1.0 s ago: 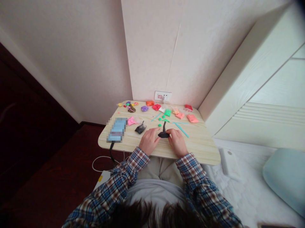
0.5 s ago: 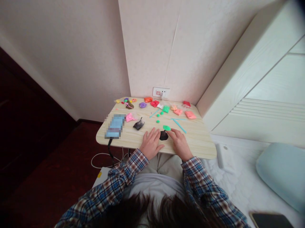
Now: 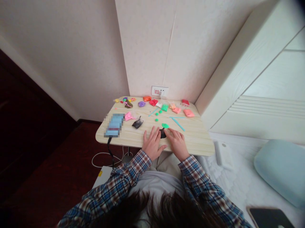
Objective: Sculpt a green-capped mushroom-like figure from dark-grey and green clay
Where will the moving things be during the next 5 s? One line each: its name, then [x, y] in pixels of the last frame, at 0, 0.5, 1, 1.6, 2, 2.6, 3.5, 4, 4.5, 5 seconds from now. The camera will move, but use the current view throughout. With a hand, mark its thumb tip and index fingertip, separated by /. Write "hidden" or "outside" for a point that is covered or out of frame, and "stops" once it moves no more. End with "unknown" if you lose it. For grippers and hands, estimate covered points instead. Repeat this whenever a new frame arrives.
left hand: [165, 144]/[161, 131] [165, 144]/[161, 132] [162, 139]/[157, 126] [158, 140]/[156, 130] [161, 143]/[158, 131] [158, 142]/[157, 131] [151, 136]/[151, 125] [150, 136]/[153, 128] [158, 134]/[158, 133] [159, 134]/[158, 132]
right hand: [169, 139]/[164, 130] [168, 141]/[164, 131] [164, 133]/[164, 130] [160, 131]/[157, 129] [167, 141]/[159, 132] [169, 140]/[159, 132] [157, 132]/[158, 131] [157, 133]/[158, 130] [159, 130]/[161, 132] [161, 131]/[162, 128]

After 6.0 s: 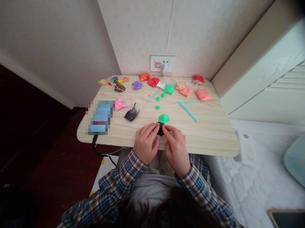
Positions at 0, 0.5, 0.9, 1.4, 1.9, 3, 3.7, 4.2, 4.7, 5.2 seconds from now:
dark-grey clay mushroom figure with green cap: [162, 126] [160, 126] [160, 126] [160, 126] [159, 130] [159, 123] [157, 120] [156, 121] [157, 122] [157, 123]
left hand: [159, 137]/[162, 125] [158, 137]/[161, 125] [153, 134]/[154, 121] [158, 136]/[156, 123] [158, 133]/[158, 123] [159, 136]/[158, 122] [156, 136]/[157, 121] [156, 135]/[157, 121] [148, 131]/[149, 117] [155, 129]/[155, 118]
right hand: [168, 141]/[160, 126] [169, 141]/[160, 125] [164, 135]/[162, 124] [161, 132]/[160, 124] [160, 133]/[158, 121] [172, 133]/[161, 122] [171, 133]/[160, 122] [161, 135]/[158, 123] [158, 125]/[156, 122] [158, 127]/[156, 120]

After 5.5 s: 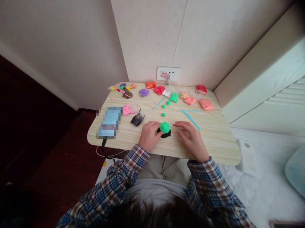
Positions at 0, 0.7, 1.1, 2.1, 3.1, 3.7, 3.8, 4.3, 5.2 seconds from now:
dark-grey clay mushroom figure with green cap: [164, 130] [166, 129] [166, 129] [165, 128] [163, 125] [166, 122] [168, 121] [172, 124] [172, 125]
left hand: [165, 131]/[164, 128] [167, 131]/[166, 127] [166, 131]/[166, 131] [167, 139]/[163, 121] [164, 133]/[161, 121] [164, 128]/[163, 126] [166, 128]/[166, 125] [166, 130]/[170, 125] [164, 131]/[168, 131]
right hand: [178, 131]/[173, 126] [167, 127]/[166, 125] [167, 128]/[167, 124] [168, 136]/[168, 123] [166, 135]/[168, 124] [171, 128]/[170, 126] [173, 128]/[173, 127] [180, 134]/[180, 132] [179, 135]/[175, 135]

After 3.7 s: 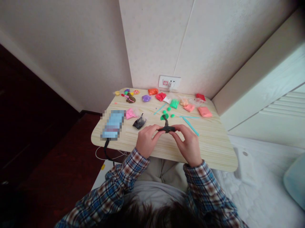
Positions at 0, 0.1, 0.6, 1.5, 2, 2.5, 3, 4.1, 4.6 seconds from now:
dark-grey clay mushroom figure with green cap: [167, 126] [169, 125] [174, 128] [174, 129] [186, 132] [197, 139] [195, 130] [179, 130] [169, 135]
left hand: [164, 131]/[164, 130] [166, 132]/[166, 128] [166, 133]/[170, 129] [164, 133]/[168, 133] [170, 138]/[172, 135] [174, 148]/[185, 151] [173, 141]/[184, 141] [167, 133]/[172, 135] [162, 137]/[167, 127]
right hand: [171, 132]/[170, 130] [173, 132]/[173, 130] [179, 137]/[178, 135] [178, 138]/[175, 137] [186, 142]/[185, 137] [190, 149]/[189, 147] [193, 145]/[193, 140] [182, 131]/[180, 122] [169, 134]/[167, 133]

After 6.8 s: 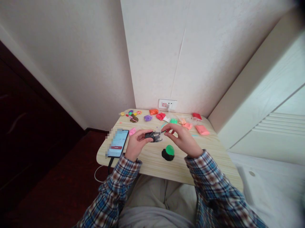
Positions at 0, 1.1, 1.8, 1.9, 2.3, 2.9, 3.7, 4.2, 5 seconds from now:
plastic packet of dark-grey clay: [153, 136] [156, 134] [137, 139] stops
left hand: [154, 140]/[152, 132] [156, 135]/[156, 130] [167, 156]/[166, 148] [170, 154]/[169, 150] [170, 151]/[170, 150] [169, 150]/[170, 149] [169, 150]/[169, 146] [168, 149]/[168, 145] [170, 151]/[169, 148]
right hand: [164, 132]/[161, 132] [175, 126]/[176, 129] [191, 148]/[189, 149] [188, 151]/[187, 150] [179, 152]/[179, 150] [172, 151]/[175, 148] [172, 151]/[171, 149] [168, 149]/[169, 148] [172, 154]/[173, 149]

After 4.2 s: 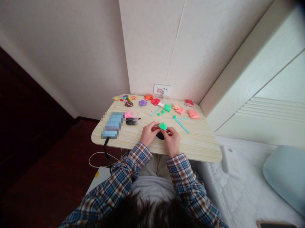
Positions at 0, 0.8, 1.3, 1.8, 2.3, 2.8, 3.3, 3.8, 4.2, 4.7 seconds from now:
dark-grey clay mushroom figure with green cap: [162, 131] [163, 131] [163, 129] [162, 124] [167, 114] [169, 113] [172, 114] [174, 117] [178, 117] [180, 115]
left hand: [161, 130]/[162, 126] [163, 130]/[163, 129] [163, 130]/[163, 128] [163, 127]/[164, 126] [167, 118]/[167, 115] [173, 113]/[172, 116] [174, 114]/[174, 117] [172, 108]/[172, 116] [175, 111]/[174, 117] [177, 113]/[176, 118]
right hand: [162, 128]/[162, 129] [165, 133]/[166, 129] [159, 139]/[160, 128] [165, 134]/[165, 126] [178, 125]/[176, 119] [177, 132]/[172, 127] [179, 136]/[173, 130] [180, 139]/[177, 134] [183, 138]/[181, 135] [185, 136]/[183, 134]

